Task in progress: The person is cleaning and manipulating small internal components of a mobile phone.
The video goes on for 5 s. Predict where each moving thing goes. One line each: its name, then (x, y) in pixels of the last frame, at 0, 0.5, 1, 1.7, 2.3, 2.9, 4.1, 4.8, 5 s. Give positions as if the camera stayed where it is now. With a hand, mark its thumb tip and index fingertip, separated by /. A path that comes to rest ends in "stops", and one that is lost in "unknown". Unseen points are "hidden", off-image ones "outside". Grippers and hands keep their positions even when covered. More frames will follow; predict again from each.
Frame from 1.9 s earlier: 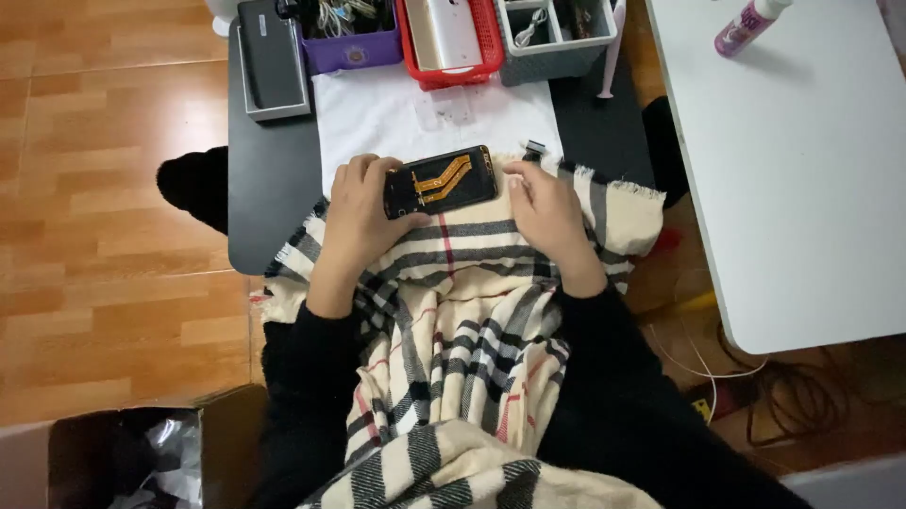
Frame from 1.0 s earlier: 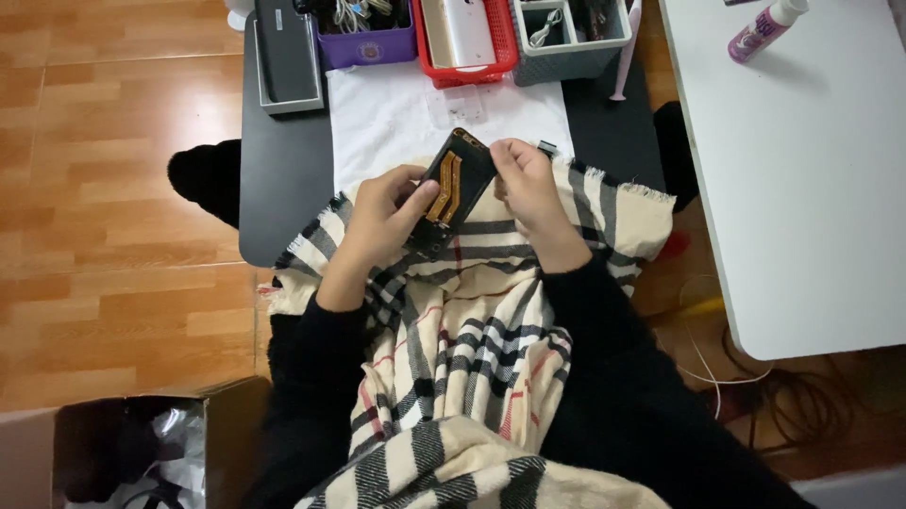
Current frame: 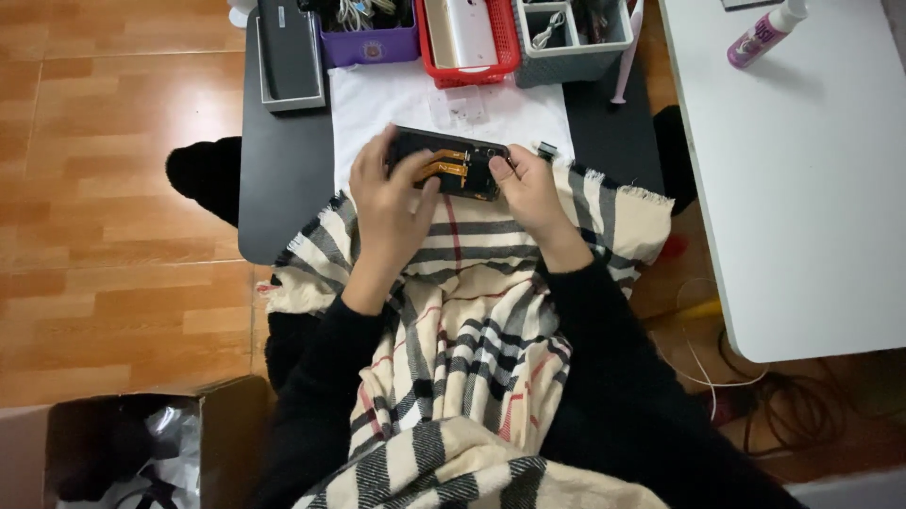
left hand: (429, 176)/(427, 153) (451, 163)/(449, 157) (456, 158)/(448, 159) (445, 168)/(441, 167) (441, 179)/(441, 175) (441, 169)/(435, 171) (443, 170)/(448, 167) (431, 172)/(438, 176) (432, 173)/(437, 178)

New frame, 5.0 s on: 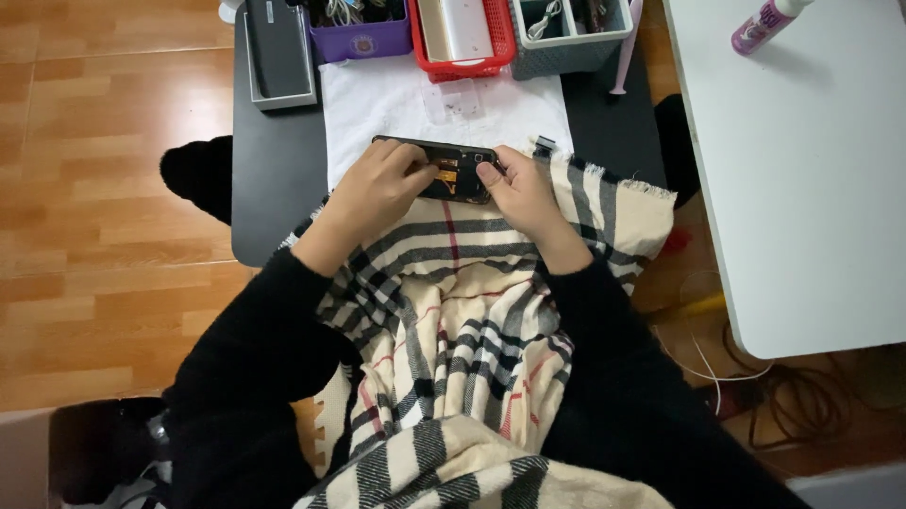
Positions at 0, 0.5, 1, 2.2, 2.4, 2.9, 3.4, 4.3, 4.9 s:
opened black phone with orange ribbon cables: (437, 168) (437, 170) (440, 171) (442, 189) (442, 189) (442, 196) stops
left hand: (424, 169)/(430, 174) (423, 171)/(433, 171) (437, 168)/(438, 159) (449, 219)/(439, 162) (451, 219)/(437, 164) (453, 225)/(439, 172) stops
right hand: (482, 164)/(478, 175) (480, 164)/(476, 179) (482, 163)/(476, 176) (517, 143)/(495, 151) (498, 145)/(487, 147) (494, 147)/(491, 149) (493, 143)/(490, 150) (481, 151)/(469, 141) (484, 156)/(470, 145)

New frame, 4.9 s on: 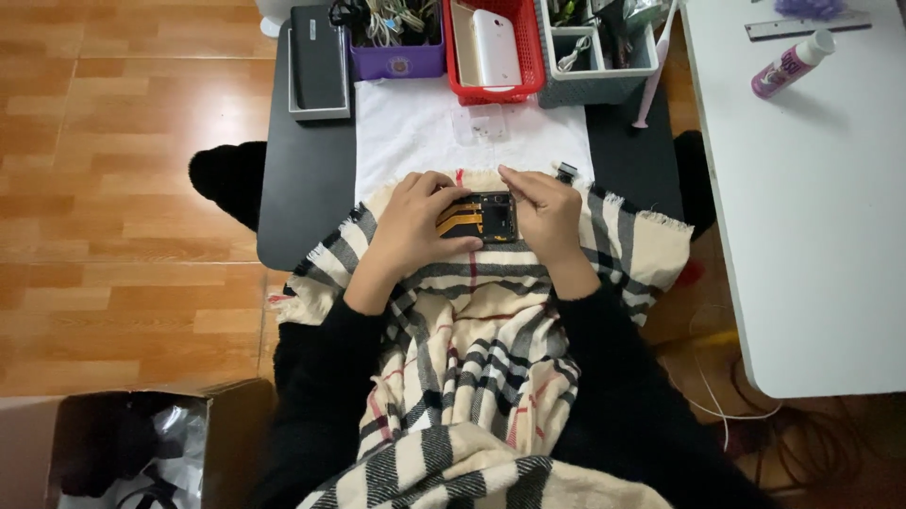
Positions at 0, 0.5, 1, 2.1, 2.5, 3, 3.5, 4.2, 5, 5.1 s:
right hand: (510, 180)/(498, 169) (505, 184)/(495, 171) (506, 186)/(498, 169) (501, 188)/(500, 178) (503, 186)/(505, 173) (505, 183)/(503, 167) (514, 180)/(506, 166) (509, 182)/(500, 172) (515, 183)/(516, 173) (511, 182)/(510, 175)

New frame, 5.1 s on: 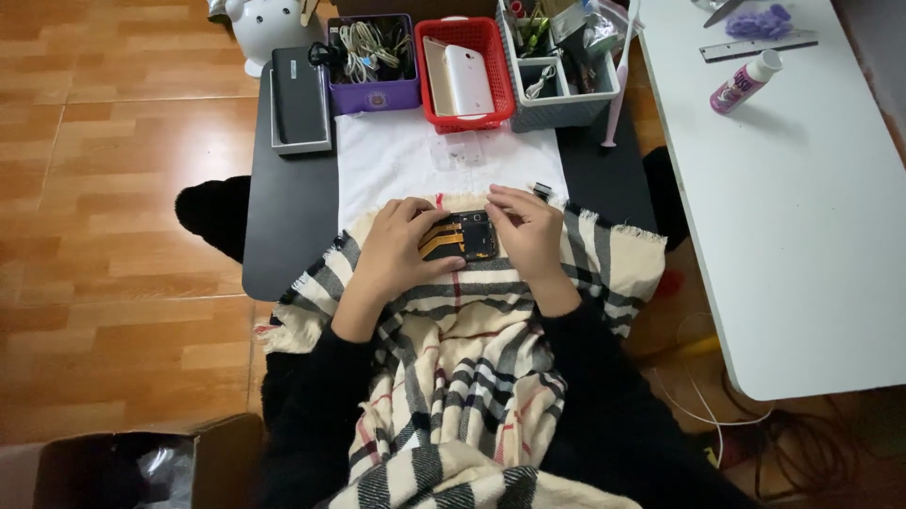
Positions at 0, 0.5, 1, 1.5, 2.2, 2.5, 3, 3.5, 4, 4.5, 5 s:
opened black phone with orange ribbon cables: (447, 238) (447, 238) (448, 238) (447, 238) (445, 238) (444, 238) (447, 237) (441, 222) (441, 202) stops
thin toothpick-like pick: (510, 212) (507, 212) (507, 211) (513, 208) (509, 196) (509, 199) (514, 188) (486, 154) (491, 159) (485, 166) (487, 167)
left hand: (457, 264)/(446, 216) (457, 264)/(446, 217) (457, 265)/(446, 217) (457, 264)/(446, 217) (458, 263)/(447, 216) (458, 264)/(447, 217) (458, 262)/(445, 216) (458, 250)/(433, 203) (455, 230)/(441, 179) stops
right hand: (489, 203)/(488, 197) (496, 205)/(486, 198) (497, 204)/(487, 197) (501, 205)/(495, 192) (511, 197)/(507, 179) (514, 193)/(515, 178) (513, 180)/(516, 161) (480, 133)/(485, 135) (483, 140)/(493, 143) (474, 152)/(488, 159) (478, 157)/(490, 158)

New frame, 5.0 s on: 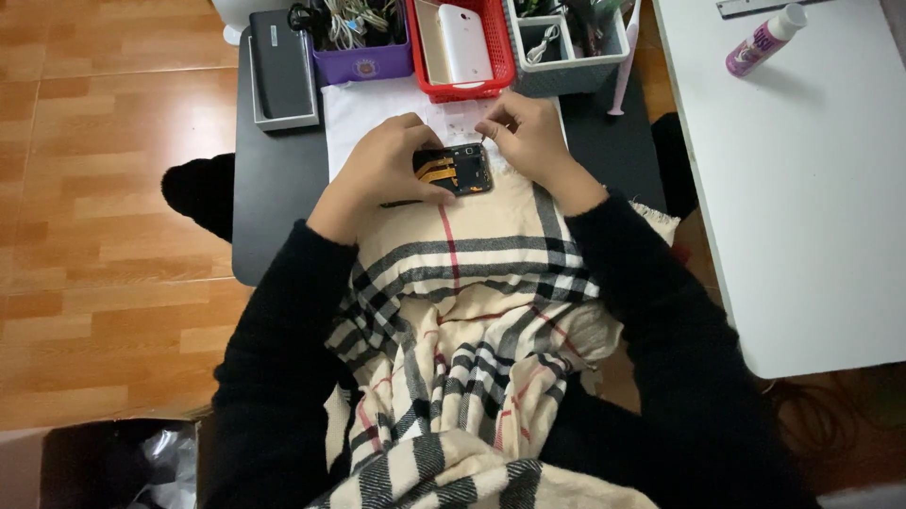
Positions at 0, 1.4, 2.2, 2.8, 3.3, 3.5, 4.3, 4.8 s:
opened black phone with orange ribbon cables: (439, 175) (434, 194) stops
thin toothpick-like pick: (484, 137) (501, 117) (501, 121) (498, 129) stops
left hand: (451, 203)/(439, 153) (484, 138)/(479, 142) (481, 161)/(477, 148) (484, 162)/(475, 152) stops
right hand: (474, 126)/(487, 127) (498, 95)/(507, 100) (495, 101)/(506, 103) (491, 107)/(501, 109) (492, 110)/(499, 113) stops

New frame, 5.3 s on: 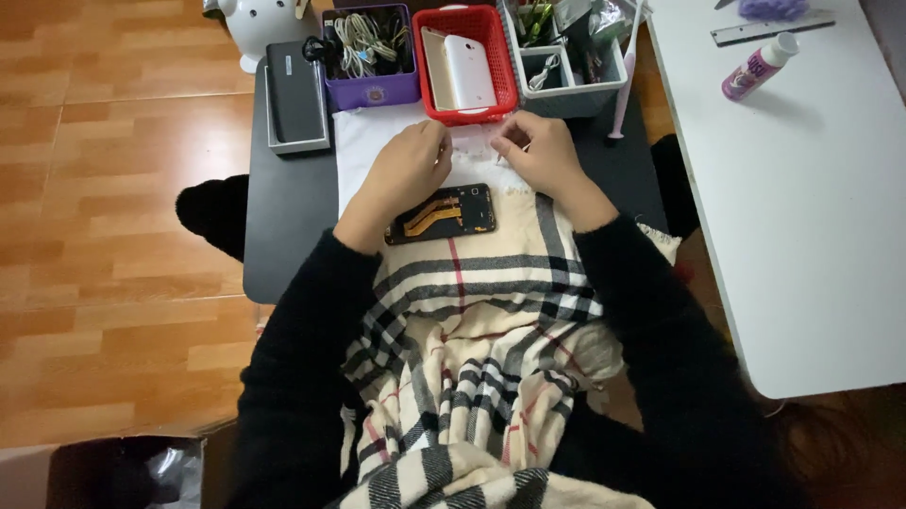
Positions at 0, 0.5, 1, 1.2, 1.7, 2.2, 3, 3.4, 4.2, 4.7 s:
thin toothpick-like pick: (500, 156) (500, 155) (500, 157) (500, 158) (500, 156) (499, 159) (499, 160) (499, 159) (482, 168) (464, 181)
left hand: (448, 149)/(442, 150) (453, 147)/(447, 148) (448, 146)/(443, 136) (447, 137)/(447, 134) (443, 168)/(438, 135) (439, 163)/(443, 147) (431, 146)/(436, 144) (441, 143)/(445, 136) (456, 217)/(440, 191) (456, 218)/(446, 188)
right hand: (492, 137)/(498, 139) (492, 136)/(498, 138) (493, 137)/(499, 139) (494, 137)/(497, 138) (492, 140)/(497, 140) (492, 141)/(498, 140) (491, 141)/(496, 141) (492, 141)/(498, 141) (478, 153)/(482, 153) (457, 166)/(467, 167)

